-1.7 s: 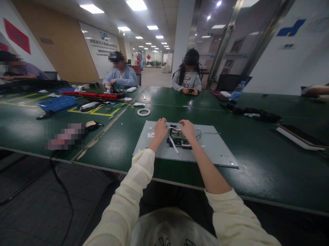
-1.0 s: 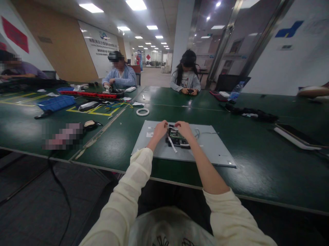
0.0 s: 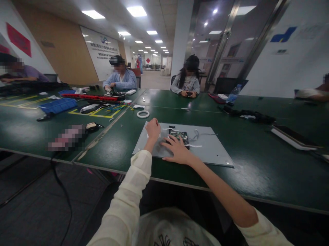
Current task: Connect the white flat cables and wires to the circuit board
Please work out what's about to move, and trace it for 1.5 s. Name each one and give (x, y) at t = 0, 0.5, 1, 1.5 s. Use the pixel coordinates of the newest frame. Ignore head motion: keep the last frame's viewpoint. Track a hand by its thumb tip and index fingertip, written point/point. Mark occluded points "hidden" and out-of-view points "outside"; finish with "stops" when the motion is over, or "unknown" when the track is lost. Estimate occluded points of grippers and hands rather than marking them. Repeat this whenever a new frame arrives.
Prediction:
gray metal display panel: (184, 145) (192, 136) (212, 140) (244, 146)
green circuit board with black bracket and wires: (178, 138) (185, 127) (206, 129) (240, 138)
right hand: (164, 160)/(161, 144) (167, 136)/(171, 128) (183, 128)/(190, 125) (210, 127)/(220, 129)

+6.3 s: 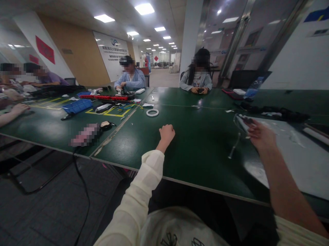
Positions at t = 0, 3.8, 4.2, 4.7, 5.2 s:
white flat ribbon cable: hidden hidden (190, 128) (185, 122) (178, 124)
white flat ribbon cable: hidden hidden (198, 129) (189, 126) (198, 123)
left hand: (172, 129)/(173, 131) (180, 131)/(181, 128) (179, 130)/(181, 128) (181, 121)/(185, 124) (177, 124)/(177, 120)

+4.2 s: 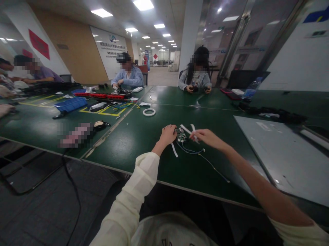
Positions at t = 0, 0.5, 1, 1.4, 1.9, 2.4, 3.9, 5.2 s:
white flat ribbon cable: (187, 130) (181, 123) (174, 125) (177, 127) (180, 127) (181, 126) (185, 126) (188, 126)
white flat ribbon cable: (194, 131) (185, 128) (195, 125) (193, 123) (186, 129) (186, 126) (187, 125) (191, 127)
left hand: (176, 131)/(178, 129) (177, 122)/(182, 125) (174, 125)/(173, 121) (178, 126)/(180, 126) (185, 131)/(188, 131) (186, 130)/(188, 131) (186, 132)/(185, 122) (187, 132)/(189, 130)
right hand: (195, 132)/(192, 137) (183, 129)/(180, 130) (193, 126)/(189, 126) (191, 128)/(190, 123) (188, 131)/(190, 119) (186, 131)/(194, 118) (188, 131)/(196, 118) (189, 130)/(199, 117)

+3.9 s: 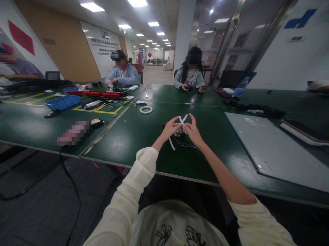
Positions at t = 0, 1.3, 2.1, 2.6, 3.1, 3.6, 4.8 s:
gray metal display panel: (270, 145) (270, 145) (270, 144) (262, 144) (228, 136) (221, 134) (215, 136)
white flat ribbon cable: (181, 121) (184, 121) (171, 117) (169, 117) (169, 119) (169, 120) (163, 115)
white flat ribbon cable: (184, 120) (187, 122) (173, 115) (169, 115) (171, 118) (172, 118) (165, 115)
left hand: (182, 126)/(181, 117) (183, 126)/(185, 125) (173, 119)/(173, 119) (172, 119)/(170, 118) (171, 119)/(171, 119) (170, 120)/(171, 120) (164, 116)/(165, 117)
right hand: (184, 126)/(191, 114) (185, 124)/(194, 112) (229, 132)/(239, 132) (219, 132)/(225, 131) (194, 132)/(198, 129) (191, 134)/(195, 128) (194, 141)/(193, 131)

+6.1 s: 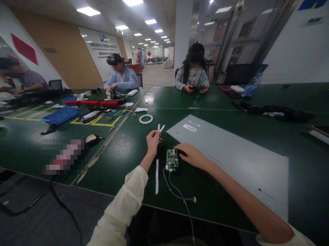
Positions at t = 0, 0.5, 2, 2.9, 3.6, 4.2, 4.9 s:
gray metal display panel: (226, 155) (226, 155) (215, 157) (202, 164) (201, 168) stops
green circuit board with black bracket and wires: (172, 159) (189, 142) (184, 151) (184, 151) (177, 161) (196, 154) (197, 156)
white flat ribbon cable: (158, 131) (158, 132) (150, 128) (163, 141) (159, 139) (156, 142) (156, 143)
white flat ribbon cable: (161, 129) (161, 131) (153, 128) (165, 142) (162, 139) (159, 143) (158, 144)
left hand: (160, 132)/(160, 133) (159, 133)/(160, 134) (151, 132)/(153, 134) (160, 141)/(161, 142) (158, 141)/(159, 142) (155, 145)/(157, 146) (153, 145)/(156, 146)
right hand: (180, 155)/(174, 149) (200, 142)/(196, 136) (211, 139)/(216, 129) (186, 151)/(184, 137) (185, 160)/(182, 155) (202, 156)/(205, 153) (207, 150)/(208, 147)

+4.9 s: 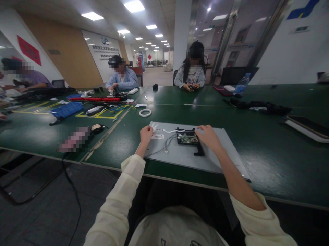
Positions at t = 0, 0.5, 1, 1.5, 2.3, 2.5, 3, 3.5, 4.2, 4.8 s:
gray metal display panel: (191, 148) (190, 147) (181, 144) (185, 146) stops
green circuit board with black bracket and wires: (188, 138) (185, 138) (180, 137) (182, 139) stops
white flat ribbon cable: (154, 128) (152, 128) (148, 128) (151, 128) (153, 127) (153, 127) (158, 122) (167, 130) (179, 127) (183, 128)
white flat ribbon cable: (156, 128) (154, 129) (150, 129) (153, 129) (155, 128) (155, 127) (161, 122) (170, 132) (181, 127) (186, 130)
left hand: (152, 130)/(154, 131) (150, 130)/(152, 132) (147, 131)/(149, 132) (149, 130)/(151, 132) (151, 129)/(152, 131) (151, 129)/(153, 131) (158, 125)/(159, 127) (166, 132)/(167, 134) (180, 127)/(181, 129) (184, 129)/(184, 130)
right hand: (195, 131)/(197, 130) (189, 135)/(191, 128) (182, 132)/(184, 125) (186, 133)/(184, 131) (190, 135)/(186, 132) (191, 134)/(186, 132) (191, 134)/(187, 132) (191, 134)/(187, 132) (189, 127)/(186, 125) (190, 127)/(188, 128)

